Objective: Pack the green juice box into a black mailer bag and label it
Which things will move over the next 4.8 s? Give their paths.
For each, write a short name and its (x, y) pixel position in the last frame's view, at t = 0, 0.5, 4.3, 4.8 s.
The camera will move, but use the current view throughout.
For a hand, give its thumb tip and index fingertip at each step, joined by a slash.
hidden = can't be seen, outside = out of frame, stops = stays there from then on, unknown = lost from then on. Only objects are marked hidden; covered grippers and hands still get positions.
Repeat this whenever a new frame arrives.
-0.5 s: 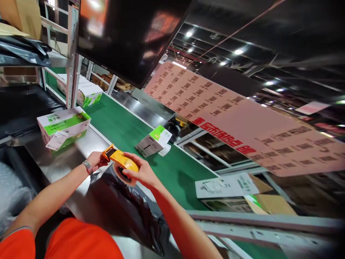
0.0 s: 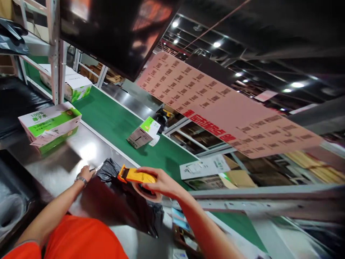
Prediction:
black mailer bag package: (125, 198) (125, 198) hidden (129, 206)
yellow tape dispenser with tape roll: (140, 181) (136, 178) (77, 253) outside
left hand: (95, 170)/(93, 170) outside unknown
right hand: (144, 185)/(135, 172) (143, 189)/(134, 170) outside/(81, 247) outside

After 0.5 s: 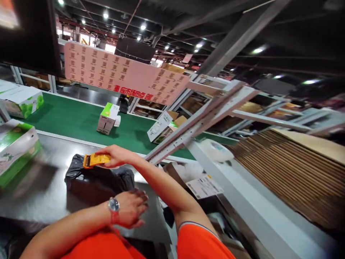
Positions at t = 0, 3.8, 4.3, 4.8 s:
black mailer bag package: (97, 186) hidden (109, 188) (108, 191)
yellow tape dispenser with tape roll: (97, 160) (74, 258) outside (130, 210)
right hand: (104, 167)/(94, 155) outside/(77, 252) outside/(124, 257) (136, 221)/(132, 201)

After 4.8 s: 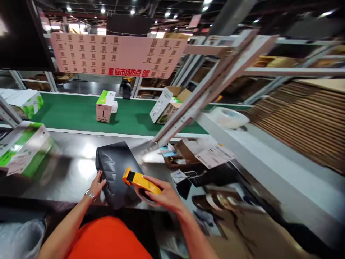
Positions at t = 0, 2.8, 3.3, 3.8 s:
black mailer bag package: (120, 173) (99, 147) (114, 141) (118, 140)
yellow tape dispenser with tape roll: (141, 185) hidden (133, 162) (132, 153)
left hand: (107, 179)/(102, 169) (103, 152)/(97, 155) (95, 131)/(98, 136) (112, 158)/(102, 135)

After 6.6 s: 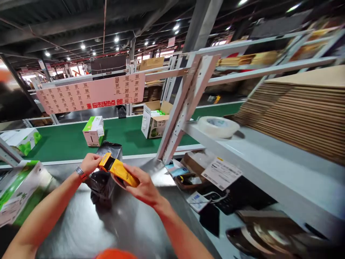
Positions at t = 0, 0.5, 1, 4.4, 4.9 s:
black mailer bag package: (105, 176) (105, 176) (105, 176) hidden (109, 185)
yellow tape dispenser with tape roll: (118, 171) (138, 181) (141, 182) (162, 199) (167, 187)
left hand: (110, 158)/(106, 165) (93, 162)/(94, 165) (89, 165)/(96, 165) unknown
right hand: (127, 184)/(121, 164) (141, 191)/(135, 172) (132, 190)/(136, 172) (161, 211)/(163, 199) (125, 167)/(135, 156)

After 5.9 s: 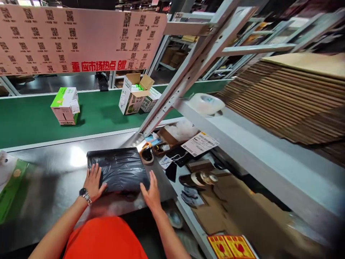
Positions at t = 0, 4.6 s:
white shipping label: (200, 143) (144, 178)
left hand: (104, 183)/(100, 169) (145, 207)/(138, 197)
right hand: (142, 182)/(148, 171) (156, 185)/(151, 186)

